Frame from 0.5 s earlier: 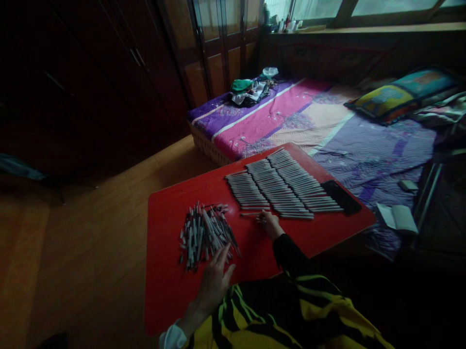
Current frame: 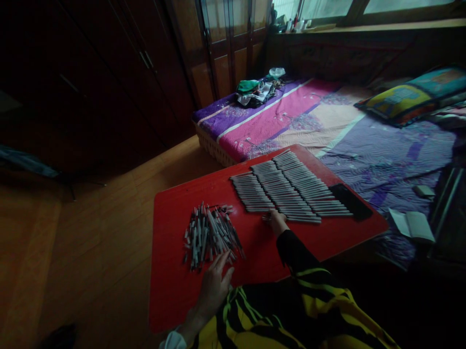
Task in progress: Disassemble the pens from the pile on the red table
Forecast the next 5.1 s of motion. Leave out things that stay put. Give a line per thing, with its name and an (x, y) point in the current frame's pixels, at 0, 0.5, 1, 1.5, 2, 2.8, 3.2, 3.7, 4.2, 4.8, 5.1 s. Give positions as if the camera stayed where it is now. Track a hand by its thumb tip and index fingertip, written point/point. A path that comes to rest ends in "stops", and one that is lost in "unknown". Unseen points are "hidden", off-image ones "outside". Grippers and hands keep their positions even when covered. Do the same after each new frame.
grey pen: hidden hidden hidden hidden hidden (213, 247) (210, 248) (205, 249) (204, 246) (203, 249) (209, 251)
thin pen refill: hidden hidden hidden hidden hidden hidden hidden (234, 245) (228, 260) (222, 257) hidden
left hand: (230, 267)/(232, 251) (229, 266)/(232, 252) (226, 266)/(230, 252) (225, 266)/(229, 252) (222, 268)/(224, 255) (216, 243)/(216, 244) (214, 245)/(214, 245) (208, 241)/(208, 243) (202, 238)/(203, 241) (204, 243)/(203, 245) (210, 245)/(210, 246)

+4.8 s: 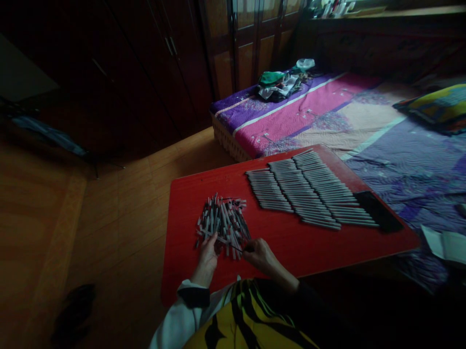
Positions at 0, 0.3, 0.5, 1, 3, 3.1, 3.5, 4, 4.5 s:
grey pen: (217, 238) (223, 241) (219, 242) (218, 243) (229, 240) (229, 238) (229, 237) (230, 235) (231, 232)
left hand: (218, 233)/(216, 234) (224, 235)/(224, 237) (219, 238)/(220, 239) (218, 239)/(219, 239) (233, 235)/(233, 236) (230, 234)/(231, 236) (229, 232)/(230, 233) (228, 231)/(229, 230) (229, 228)/(228, 227)
right hand: (245, 253)/(244, 257) (238, 244)/(240, 251) (245, 235)/(247, 240) (241, 241)/(241, 241) (246, 238)/(242, 237) (245, 238)/(242, 237) (242, 240)/(239, 239) (243, 239)/(241, 239) (245, 235)/(244, 238)

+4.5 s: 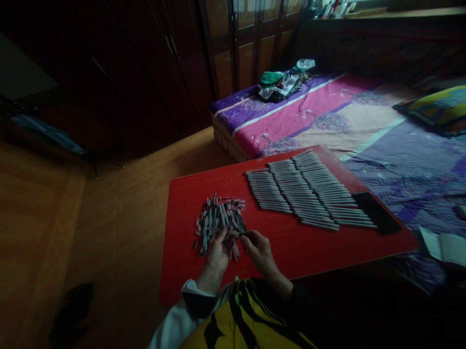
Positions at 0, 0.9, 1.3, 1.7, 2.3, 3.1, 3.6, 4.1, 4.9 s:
grey pen: (229, 233) (230, 231) (230, 231) (230, 231) (230, 234) (230, 235) (228, 238) (224, 240) (207, 243)
left hand: (227, 228)/(226, 227) (227, 228)/(227, 227) (228, 229)/(228, 227) (231, 228)/(229, 227) (231, 229)/(231, 229) (231, 232)/(231, 231) (230, 233)/(230, 234) (223, 235)/(224, 234) (210, 238)/(209, 236)
right hand: (242, 236)/(241, 238) (247, 235)/(245, 236) (245, 236)/(244, 237) (247, 236)/(247, 244) (248, 239)/(247, 247) (248, 244)/(249, 248) (244, 246)/(247, 252) (241, 235)/(240, 250) (235, 219)/(237, 223)

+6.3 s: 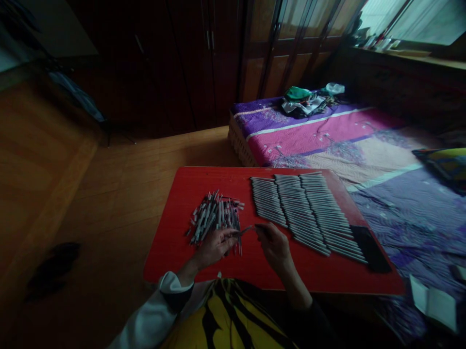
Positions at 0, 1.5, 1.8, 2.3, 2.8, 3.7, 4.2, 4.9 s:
grey pen: (240, 232) (243, 256) (244, 256) (260, 237) (274, 222) (271, 223) stops
grey pen barrel: hidden hidden hidden hidden hidden (231, 234) (220, 238) (211, 235)
left hand: (238, 239)/(242, 236) (236, 261)/(246, 259) (240, 259)/(246, 261) (245, 253)/(245, 235) (236, 263)/(238, 252) (213, 263)/(216, 256) (212, 249)/(216, 242) (215, 238)/(217, 236)
right hand: (257, 229)/(254, 228) (253, 256)/(249, 258) (252, 254)/(247, 253) (269, 240)/(267, 243) (280, 227)/(276, 227) (231, 232)/(233, 236) (229, 225)/(229, 232) (239, 235)/(241, 238)

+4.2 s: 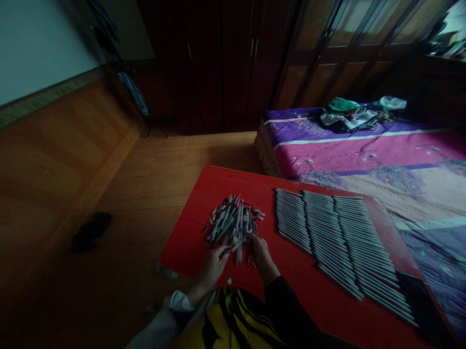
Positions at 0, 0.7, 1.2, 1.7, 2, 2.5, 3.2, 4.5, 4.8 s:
grey pen barrel: (237, 244) (231, 240) (231, 249) (229, 239) (231, 235) (230, 236) (238, 248) (221, 256) (225, 245)
left hand: (228, 253)/(233, 247) (235, 244)/(237, 243) (237, 255)/(238, 253) (232, 244)/(238, 239) (232, 241)/(239, 236) (229, 240)/(237, 234) (243, 255)/(249, 256) (219, 261)/(226, 256) (223, 250)/(231, 244)
right hand: (247, 234)/(246, 240) (256, 246)/(258, 250) (254, 246)/(257, 250) (262, 250)/(260, 250) (269, 252)/(267, 252) (268, 252)/(264, 253) (246, 252)/(245, 238) (256, 220)/(254, 223) (247, 245)/(243, 241)

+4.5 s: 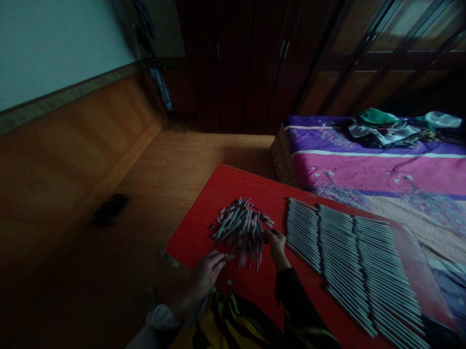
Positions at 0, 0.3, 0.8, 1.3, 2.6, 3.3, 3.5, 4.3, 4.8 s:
grey pen barrel: (226, 257) (232, 247) (249, 247) (252, 252) (254, 251) (254, 253) (253, 254) (253, 253) (249, 254)
left hand: (224, 261)/(231, 257) (229, 251)/(238, 247) (247, 253)/(254, 249) (249, 257)/(257, 252) (248, 253)/(256, 250) (251, 255)/(257, 254) (251, 257)/(257, 256) (247, 256)/(256, 256) (244, 256)/(250, 256)
right hand: (265, 226)/(262, 230) (254, 251)/(250, 246) (264, 255)/(258, 249) (266, 258)/(260, 253) (266, 255)/(262, 254) (267, 256)/(263, 260) (266, 256)/(264, 266) (264, 255)/(259, 259) (261, 251)/(259, 269)

